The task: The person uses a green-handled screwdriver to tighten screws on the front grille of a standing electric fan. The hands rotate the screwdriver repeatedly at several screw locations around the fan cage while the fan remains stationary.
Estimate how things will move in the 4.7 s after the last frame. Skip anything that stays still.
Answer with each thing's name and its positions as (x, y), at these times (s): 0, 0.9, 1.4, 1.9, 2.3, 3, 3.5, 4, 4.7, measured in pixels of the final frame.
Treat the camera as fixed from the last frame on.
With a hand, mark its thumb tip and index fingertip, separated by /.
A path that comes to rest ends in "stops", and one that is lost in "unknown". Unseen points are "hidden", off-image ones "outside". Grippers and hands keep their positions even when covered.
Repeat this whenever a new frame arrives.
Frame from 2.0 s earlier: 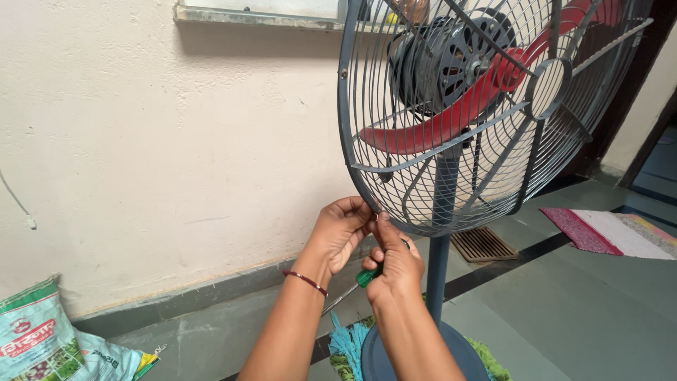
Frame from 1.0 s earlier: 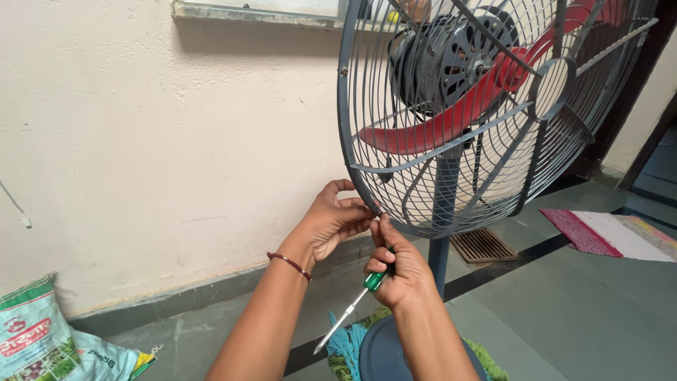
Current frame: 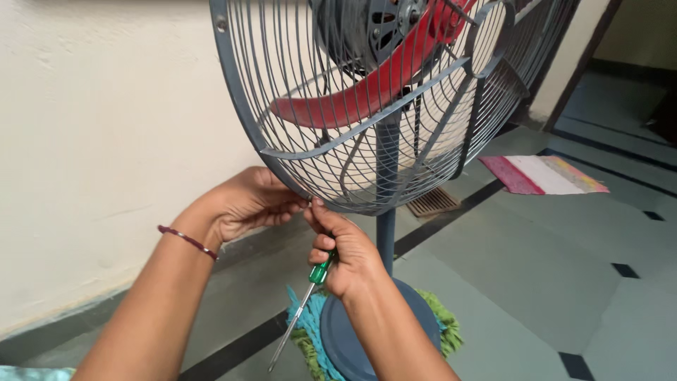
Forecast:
left hand: (303, 188)/(307, 194) (307, 184)/(310, 189) (309, 182)/(309, 188) (304, 188)/(309, 193) (316, 187)/(309, 200) (311, 189)/(314, 194) (308, 180)/(309, 189) (292, 190)/(294, 197) (298, 189)/(294, 199)

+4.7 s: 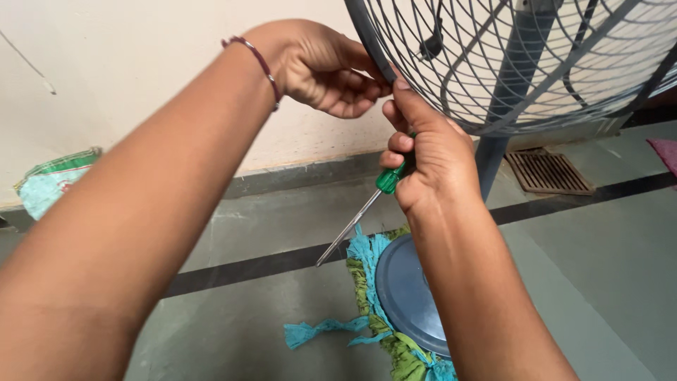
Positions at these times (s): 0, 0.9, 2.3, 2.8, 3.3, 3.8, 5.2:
green-handled screwdriver: (386, 183) (390, 185) (359, 174) (352, 164) (375, 154) (372, 149) hidden
left hand: (392, 69)/(385, 84) (382, 62)/(378, 76) (367, 67)/(366, 77) (351, 72)/(353, 73) (348, 61)/(339, 62) (436, 98)/(429, 80) (417, 83)/(408, 76)
right hand: (400, 83)/(400, 91) (395, 87)/(393, 94) (354, 79)/(355, 83) (369, 88)/(357, 89) (381, 77)/(371, 73) (369, 74)/(358, 79) (382, 65)/(374, 80)

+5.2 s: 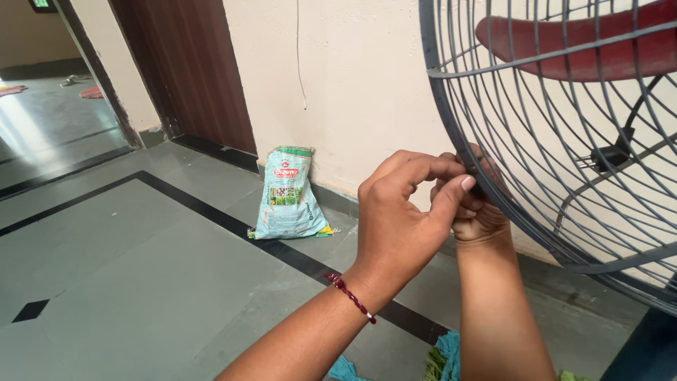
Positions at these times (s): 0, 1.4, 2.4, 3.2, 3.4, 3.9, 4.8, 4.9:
green-handled screwdriver: hidden (453, 217) (431, 230) (429, 253) (429, 255) (433, 256) (437, 262) (437, 261)
left hand: (462, 180)/(457, 171) (494, 168)/(498, 171) (485, 172)/(496, 179) (491, 178)/(492, 179) (487, 172)/(485, 173) (499, 170)/(487, 177) (499, 165)/(481, 171) (497, 161)/(480, 170)
right hand: (486, 157)/(470, 167) (454, 168)/(471, 154) (457, 170)/(471, 175) (508, 186)/(506, 198) stops

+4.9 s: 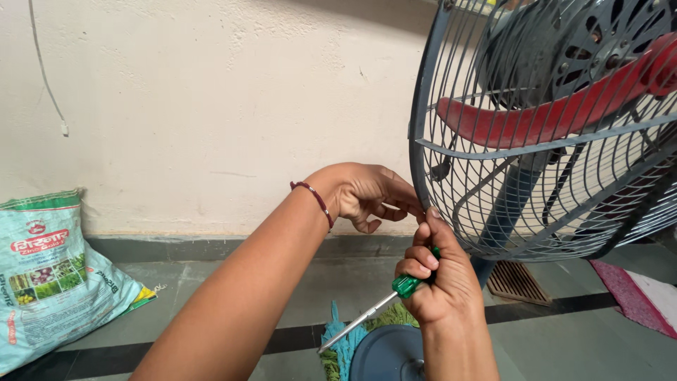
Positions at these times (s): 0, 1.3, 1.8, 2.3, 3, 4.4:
green-handled screwdriver: (404, 286) (403, 285) (409, 298) (416, 301) (419, 314) (519, 289)
left hand: (429, 198)/(414, 205) (419, 196)/(414, 201) (419, 202)/(411, 222) (409, 204)/(425, 205) (424, 205)/(435, 213) (422, 205)/(423, 208)
right hand: (436, 212)/(434, 220) (429, 210)/(427, 215) (431, 217)/(425, 225) (442, 218)/(431, 226) (455, 257)/(448, 242) (559, 313)/(618, 345)

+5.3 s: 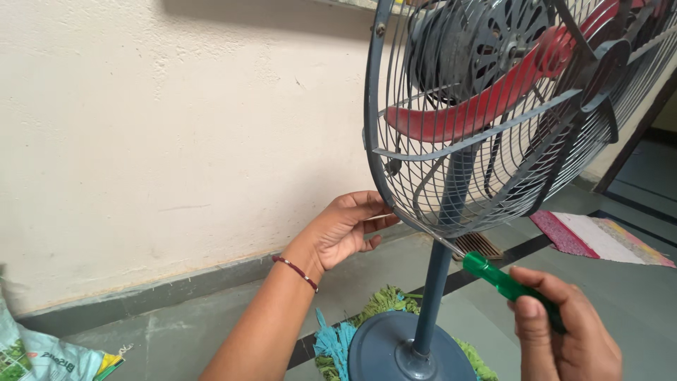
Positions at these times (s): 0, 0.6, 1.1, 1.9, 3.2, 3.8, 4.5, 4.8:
green-handled screwdriver: (476, 265) (473, 266) (462, 272) (458, 276) (451, 288) (458, 281) (470, 280) (469, 282)
left hand: (384, 204)/(388, 203) (401, 206)/(395, 204) (408, 216)/(396, 202) (409, 217)/(393, 202) (404, 216)/(394, 200) (404, 216)/(393, 199) (399, 220)/(396, 200) (369, 197)/(386, 204)
right hand: (526, 293)/(530, 280) (527, 318)/(535, 308) (550, 313)/(537, 300) (512, 317)/(529, 298) (491, 319)/(496, 307) (492, 324)/(503, 305) (501, 321)/(518, 305) (496, 323)/(513, 306)

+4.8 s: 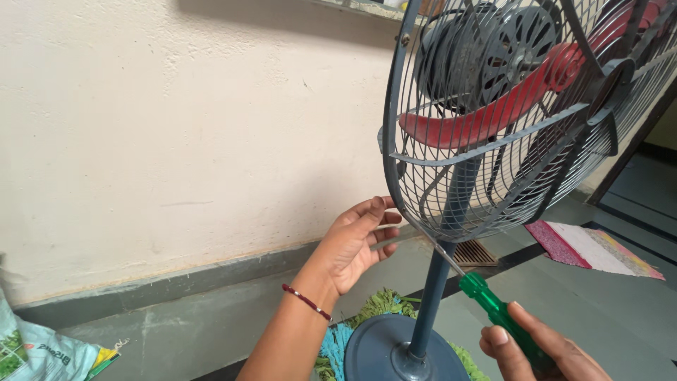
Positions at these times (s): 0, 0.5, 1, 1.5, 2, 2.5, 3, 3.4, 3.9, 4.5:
left hand: (379, 198)/(394, 206) (378, 198)/(394, 205) (382, 202)/(395, 205) (407, 220)/(400, 204) stops
right hand: (499, 325)/(516, 309) (498, 325)/(515, 309) (492, 317)/(509, 292) (487, 330)/(490, 305) (503, 324)/(514, 310) (510, 324)/(526, 304) (495, 322)/(509, 311) (488, 322)/(519, 298) (498, 325)/(514, 304) (504, 317)/(539, 308)

